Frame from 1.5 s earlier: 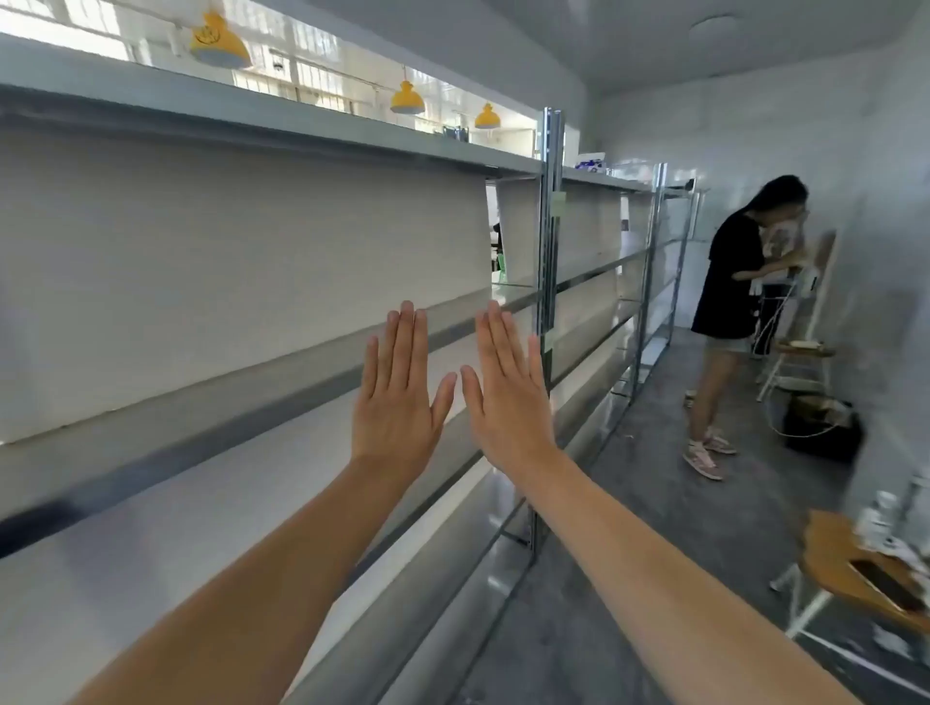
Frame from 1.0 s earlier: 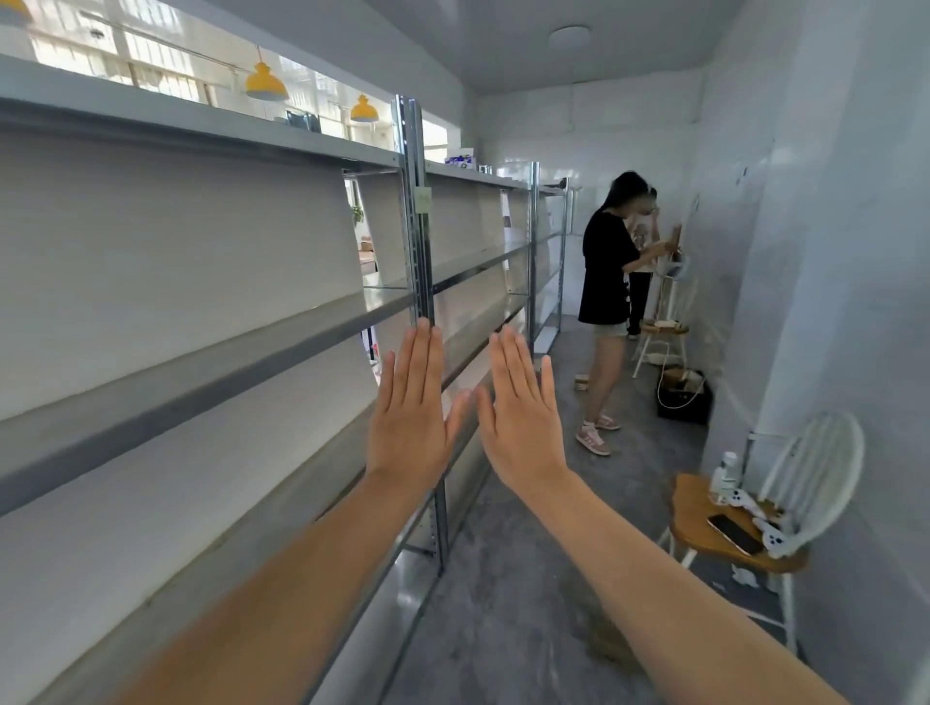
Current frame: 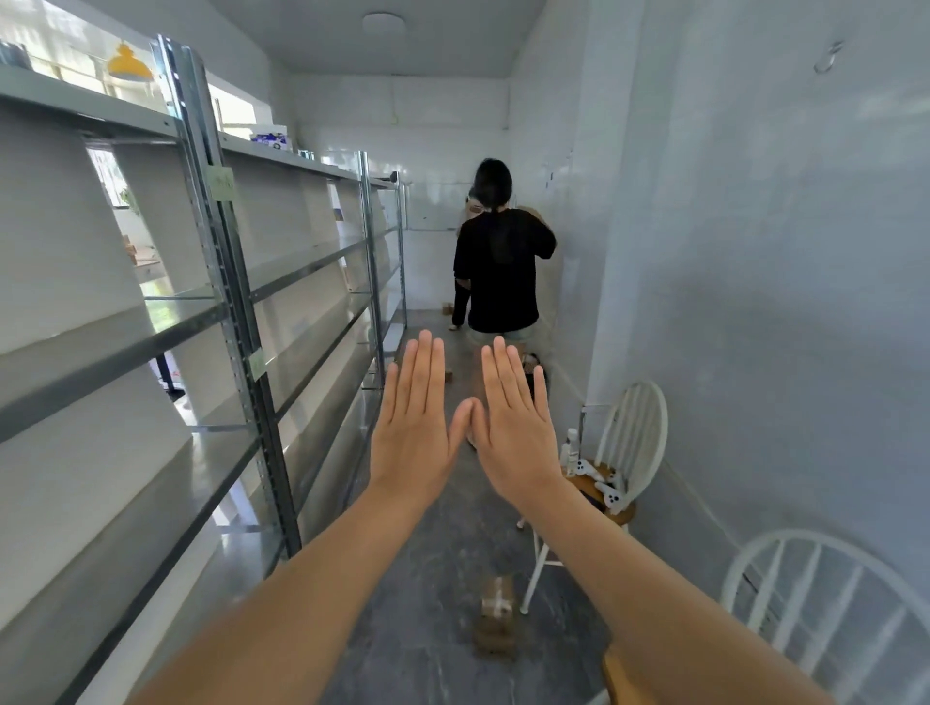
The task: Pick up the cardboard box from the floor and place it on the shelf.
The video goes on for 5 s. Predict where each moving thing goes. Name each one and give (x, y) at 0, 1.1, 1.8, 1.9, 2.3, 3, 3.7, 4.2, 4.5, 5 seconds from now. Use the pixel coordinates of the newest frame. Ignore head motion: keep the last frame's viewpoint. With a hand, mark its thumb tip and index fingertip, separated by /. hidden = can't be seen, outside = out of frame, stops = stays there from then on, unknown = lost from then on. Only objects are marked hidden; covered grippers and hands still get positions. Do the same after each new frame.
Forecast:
left hand: (465, 400)/(429, 345) (464, 371)/(441, 332) (523, 362)/(504, 330) (523, 362)/(504, 332) (515, 359)/(499, 332) (472, 351)/(461, 329) (483, 372)/(471, 355) (494, 398)/(482, 383) (492, 422)/(480, 409) (481, 490)/(469, 479)
right hand: (478, 397)/(493, 349) (475, 373)/(489, 340) (531, 361)/(538, 337) (532, 363)/(540, 338) (522, 361)/(530, 338) (480, 352)/(488, 335) (489, 376)/(494, 360) (499, 400)/(502, 388) (497, 423)/(499, 413) (492, 494)/(496, 486)

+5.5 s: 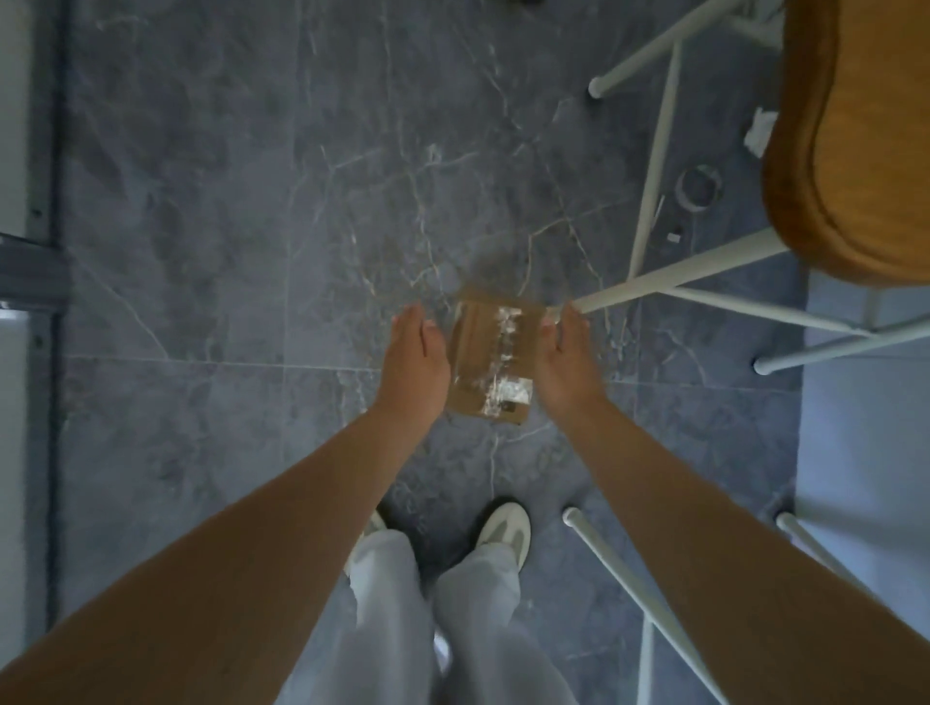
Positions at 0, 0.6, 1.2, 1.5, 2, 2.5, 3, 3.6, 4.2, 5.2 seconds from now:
small taped cardboard box: (494, 359) (495, 358) (363, 187) hidden hidden hidden hidden hidden hidden hidden
left hand: (427, 323)/(414, 306) (448, 326)/(475, 341) (190, 140)/(306, 184) unknown
right hand: (547, 320)/(569, 303) (544, 323)/(536, 328) outside/(480, 96) unknown

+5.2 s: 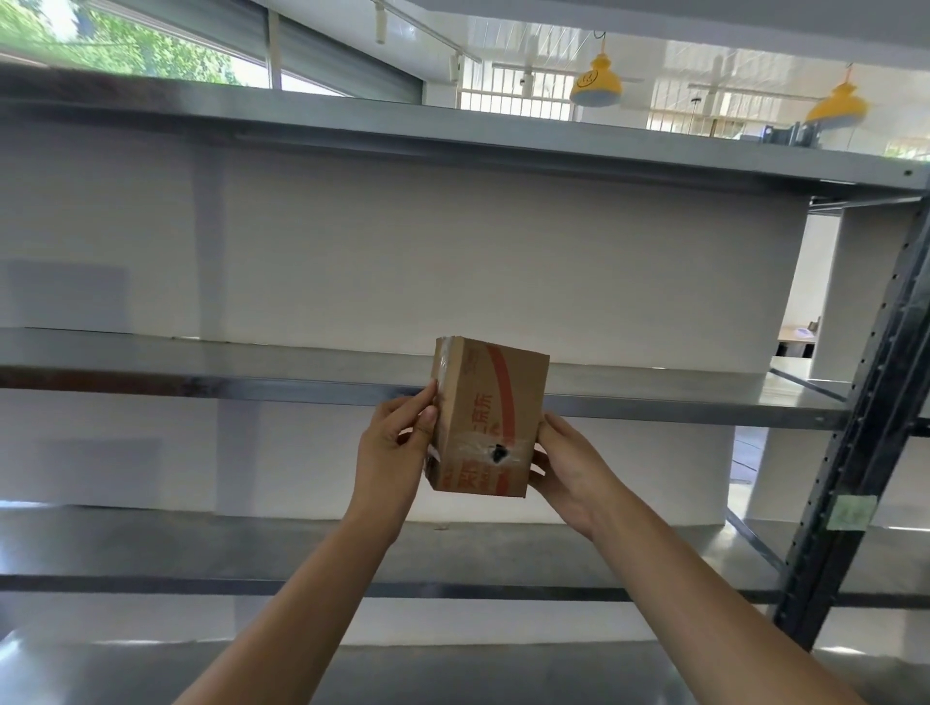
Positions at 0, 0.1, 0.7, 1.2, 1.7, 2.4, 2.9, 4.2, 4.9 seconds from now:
small taped cardboard box: (488, 417) (488, 420) (491, 431) (479, 420) (503, 430) (508, 413) (502, 414) (483, 450) (470, 422)
left hand: (430, 409)/(441, 381) (431, 411)/(443, 385) (430, 410)/(449, 419) (423, 416)/(439, 404) (448, 424)/(459, 400) (454, 409)/(462, 416) (452, 412)/(462, 404) (379, 435)/(423, 447) (402, 436)/(386, 421)
right hand: (519, 405)/(498, 412) (524, 400)/(504, 406) (540, 409)/(519, 418) (530, 404)/(511, 397) (554, 412)/(530, 419) (548, 421)/(544, 391) (539, 432)/(540, 402) (521, 453)/(536, 412) (561, 415)/(548, 431)

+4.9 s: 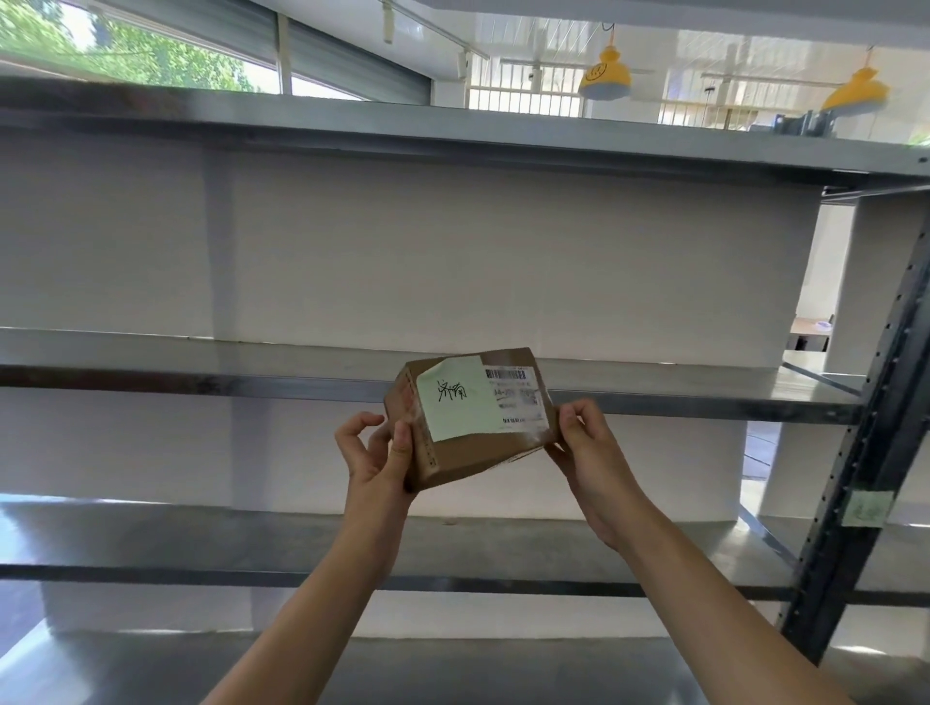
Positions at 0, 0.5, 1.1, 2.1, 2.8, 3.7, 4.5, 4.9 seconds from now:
small taped cardboard box: (471, 417) (474, 406) (385, 449) outside outside outside outside outside
left hand: (403, 431)/(388, 417) (389, 411)/(393, 401) (268, 467)/(292, 481) outside unknown
right hand: (561, 410)/(548, 426) (538, 409)/(523, 383) (467, 416)/(434, 408) outside outside outside outside outside

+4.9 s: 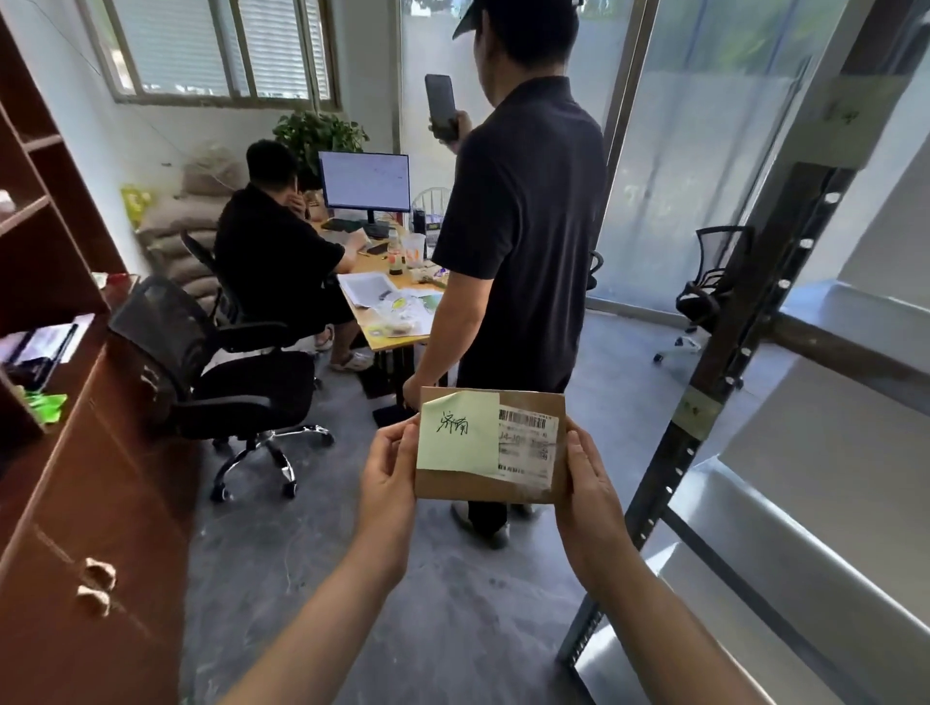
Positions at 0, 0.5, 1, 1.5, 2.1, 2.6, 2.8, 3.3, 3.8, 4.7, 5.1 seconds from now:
small taped cardboard box: (491, 445) (557, 434) (615, 434) (629, 473) (677, 519) (685, 532) (683, 535) (737, 572) (775, 571) (761, 566) (775, 578)
left hand: (415, 426)/(431, 424) (503, 392)/(516, 399) (577, 381)/(587, 390) (591, 403)/(601, 413) (624, 417)/(637, 442) (654, 434)/(649, 455) (656, 434)/(652, 457) (712, 461)/(703, 486) (763, 475)/(756, 497) (736, 482)/(739, 504) (751, 481)/(754, 510)
right hand: (567, 443)/(544, 418) (627, 423)/(607, 402) (688, 414)/(661, 405) (695, 454)/(683, 437) (738, 495)/(731, 472) (749, 510)/(747, 489) (751, 514)/(747, 490) (821, 563)/(814, 540) (865, 580)/(862, 561) (858, 573)/(829, 556) (868, 591)/(822, 571)

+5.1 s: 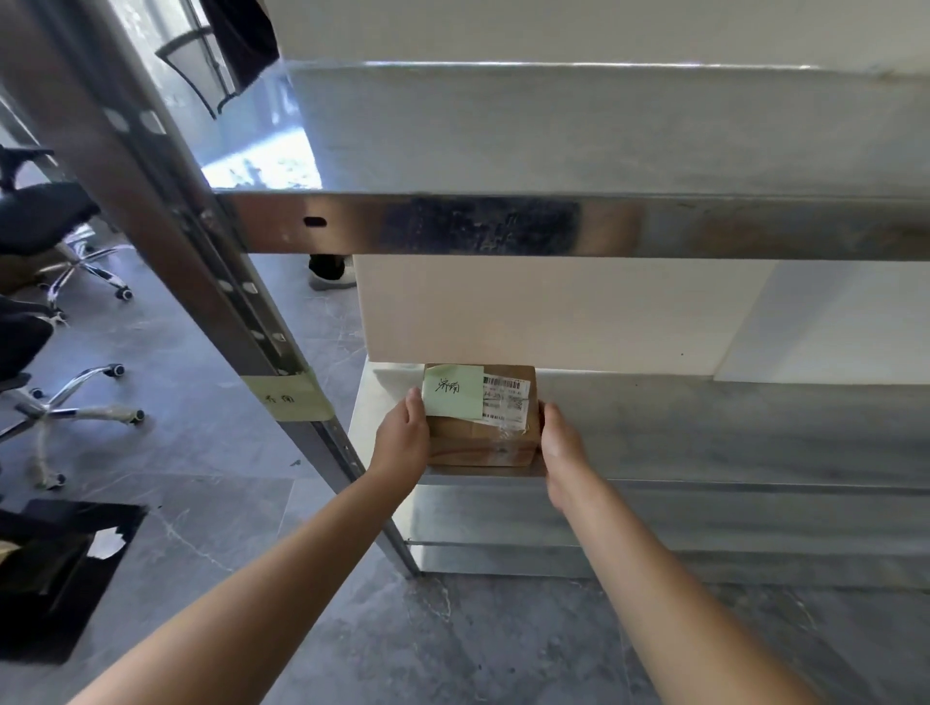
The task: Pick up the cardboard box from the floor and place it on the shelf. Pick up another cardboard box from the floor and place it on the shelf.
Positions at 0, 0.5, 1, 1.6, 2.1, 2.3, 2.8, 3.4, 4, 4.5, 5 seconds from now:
small taped cardboard box: (481, 416) (491, 395) (491, 395) (491, 395) hidden hidden hidden hidden hidden hidden hidden
left hand: (410, 388)/(433, 407) (483, 420)/(496, 392) outside unknown
right hand: (544, 402)/(509, 410) (579, 429)/(572, 415) outside unknown

